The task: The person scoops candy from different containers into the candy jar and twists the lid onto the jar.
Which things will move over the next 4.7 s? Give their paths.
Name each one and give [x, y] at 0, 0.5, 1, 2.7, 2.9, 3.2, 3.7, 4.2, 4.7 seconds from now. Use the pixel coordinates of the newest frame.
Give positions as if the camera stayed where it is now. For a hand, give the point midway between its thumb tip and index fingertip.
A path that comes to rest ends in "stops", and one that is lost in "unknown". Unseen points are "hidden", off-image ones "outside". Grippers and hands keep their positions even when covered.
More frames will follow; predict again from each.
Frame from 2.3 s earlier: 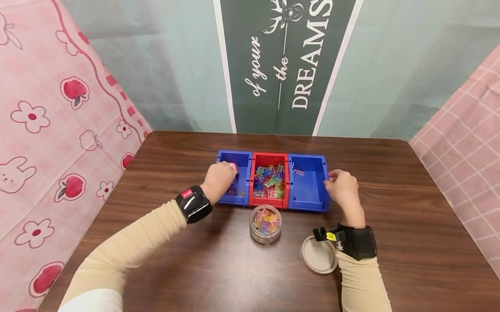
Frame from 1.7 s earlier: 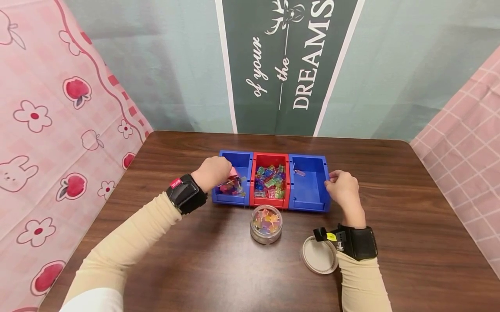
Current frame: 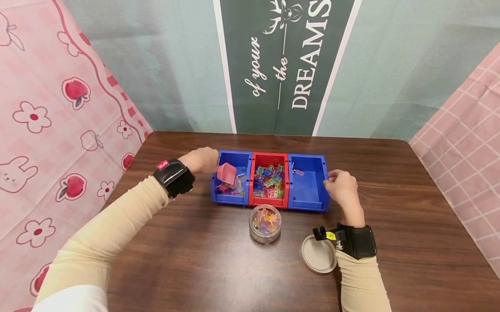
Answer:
pink plastic scoop: [226, 172] [223, 169] [222, 180] [226, 184] [228, 182] [231, 179] [224, 181] [227, 184] [230, 179]

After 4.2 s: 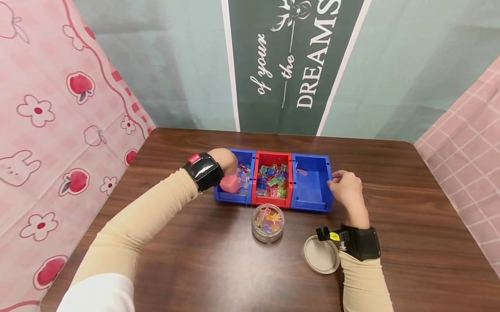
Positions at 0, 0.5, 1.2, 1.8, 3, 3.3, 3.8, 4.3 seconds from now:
pink plastic scoop: [230, 183] [233, 178] [235, 179] [238, 175] stops
left hand: [232, 173] [228, 177] [231, 188] [236, 186] stops

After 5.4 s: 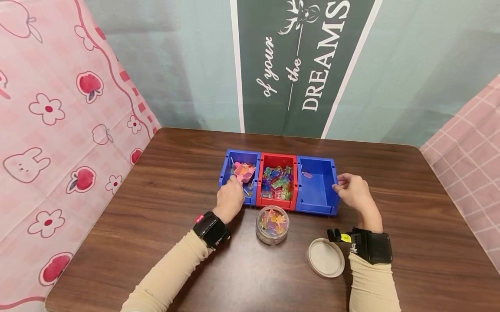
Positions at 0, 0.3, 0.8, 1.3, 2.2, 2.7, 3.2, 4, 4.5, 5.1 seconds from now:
pink plastic scoop: [243, 174] [243, 173] [240, 172] [237, 176] [234, 186] [242, 200] [251, 209] [256, 216] [262, 214] [261, 212]
scoopful of colorful lollipop candies: [245, 170] [245, 169] [243, 167] [240, 172] [240, 184] [249, 198] [259, 209] [265, 219] [273, 221] [276, 222]
left hand: [242, 184] [240, 185] [236, 186] [228, 187] [222, 200] [229, 210] [236, 216] [241, 219] [249, 215] [246, 214]

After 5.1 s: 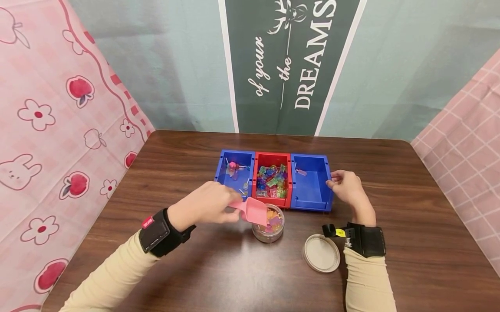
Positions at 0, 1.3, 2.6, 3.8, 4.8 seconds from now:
pink plastic scoop: [255, 211] [231, 186] [237, 182] [240, 188] [236, 179]
left hand: [240, 213] [225, 179] [240, 177] [241, 189] [238, 189]

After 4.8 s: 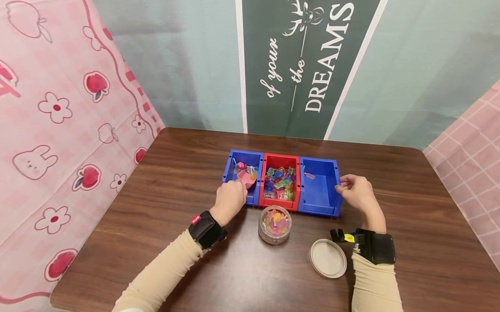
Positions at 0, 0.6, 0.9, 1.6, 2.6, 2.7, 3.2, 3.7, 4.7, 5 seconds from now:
pink plastic scoop: [245, 179] [247, 178] [246, 174] [246, 174] [245, 173] [244, 173] [243, 175] [241, 178] [252, 203] [255, 209]
scoopful of orange lollipop candies: hidden hidden [250, 168] [250, 169] [250, 169] [249, 170] [248, 171] [248, 173] [260, 203] [264, 211]
left hand: [246, 190] [247, 186] [246, 185] [248, 184] [242, 184] [242, 184] [239, 188] [235, 192] [240, 210] [242, 215]

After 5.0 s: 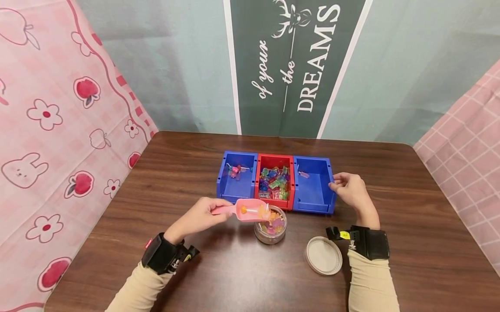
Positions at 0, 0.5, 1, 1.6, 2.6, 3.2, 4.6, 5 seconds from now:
pink plastic scoop: [249, 210] [250, 210] [253, 209] [252, 208] [231, 179] stops
scoopful of orange lollipop candies: [259, 211] [260, 213] [265, 217] [270, 219] stops
left hand: [236, 216] [237, 216] [238, 215] [237, 213] [220, 190] [228, 193] [235, 190] [234, 191]

